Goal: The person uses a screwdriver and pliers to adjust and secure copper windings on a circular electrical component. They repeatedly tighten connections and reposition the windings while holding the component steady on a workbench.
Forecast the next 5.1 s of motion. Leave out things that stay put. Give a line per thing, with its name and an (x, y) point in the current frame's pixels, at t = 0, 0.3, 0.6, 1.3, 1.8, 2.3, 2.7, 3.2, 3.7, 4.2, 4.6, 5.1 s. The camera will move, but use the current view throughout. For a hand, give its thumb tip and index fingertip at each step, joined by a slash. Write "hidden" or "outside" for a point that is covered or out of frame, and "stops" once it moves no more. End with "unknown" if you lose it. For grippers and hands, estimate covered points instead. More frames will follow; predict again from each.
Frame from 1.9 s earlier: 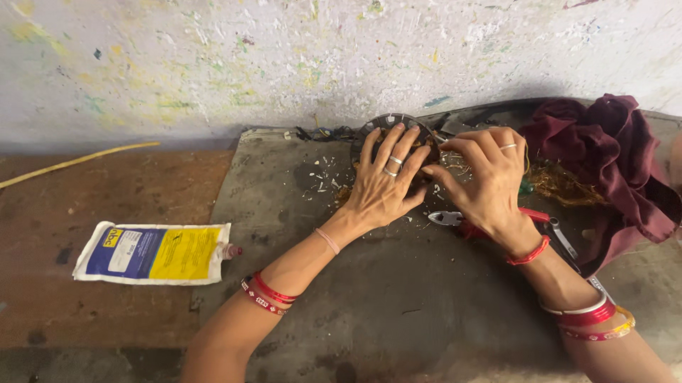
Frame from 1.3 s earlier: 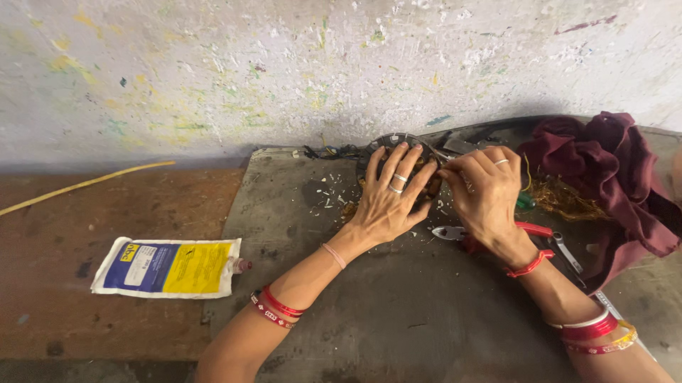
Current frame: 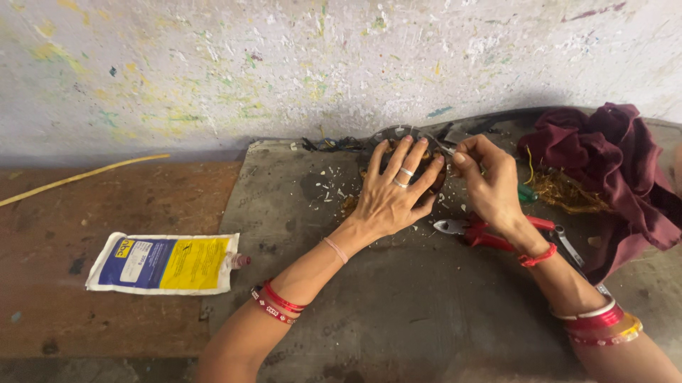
left hand: (432, 196)/(439, 159) (433, 190)/(428, 147) (433, 194)/(432, 152) (433, 196)/(434, 155) (434, 197)/(436, 155) (435, 196)/(433, 155) (434, 194)/(441, 161) (435, 195)/(438, 159) (435, 195)/(439, 154) (435, 195)/(434, 149) (435, 196)/(428, 146) (436, 197)/(428, 150)
right hand: (463, 157)/(462, 159) (552, 118)/(548, 122) (502, 140)/(513, 145) (441, 174)/(450, 162) (449, 165)/(456, 161) (464, 156)/(476, 146) (460, 161)/(466, 157) (533, 120)/(523, 129) (503, 133)/(510, 130) (450, 177)/(453, 171) (456, 174)/(460, 169) (473, 154)/(471, 139)

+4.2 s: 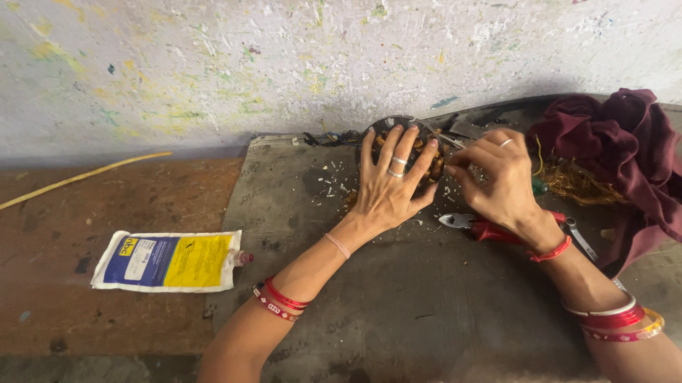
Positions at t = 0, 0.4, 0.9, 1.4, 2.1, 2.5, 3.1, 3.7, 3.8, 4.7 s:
left hand: (437, 187)/(435, 140) (437, 188)/(428, 137) (438, 190)/(428, 141) (437, 189)/(434, 141) (437, 189)/(436, 142) (440, 190)/(439, 142) (440, 191)/(432, 143) (440, 191)/(445, 148) (441, 192)/(447, 150) (438, 192)/(436, 148)
right hand: (452, 169)/(455, 162) (458, 165)/(462, 160) (476, 144)/(474, 128) (452, 162)/(457, 149) (448, 166)/(457, 157) (474, 143)/(469, 148) (461, 154)/(468, 150) (472, 142)/(471, 146) (470, 143)/(470, 150) (527, 114)/(524, 116)

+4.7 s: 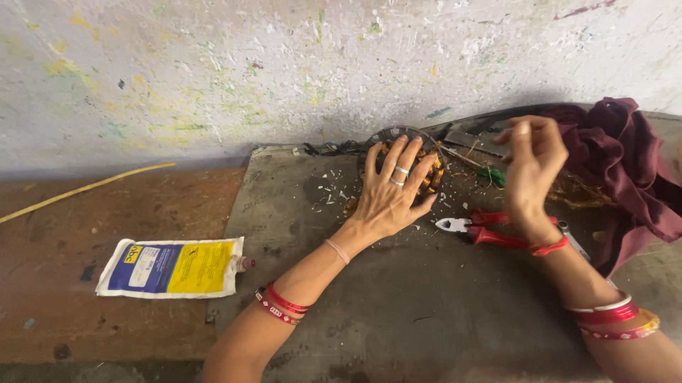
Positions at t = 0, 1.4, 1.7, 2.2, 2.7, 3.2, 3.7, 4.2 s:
right hand: (516, 121)/(513, 123) (440, 170)/(451, 162) (447, 164)/(454, 159) (478, 144)/(472, 141) (455, 166)/(450, 155) (454, 165)/(446, 161) (486, 145)/(487, 135) (476, 157)/(458, 149)

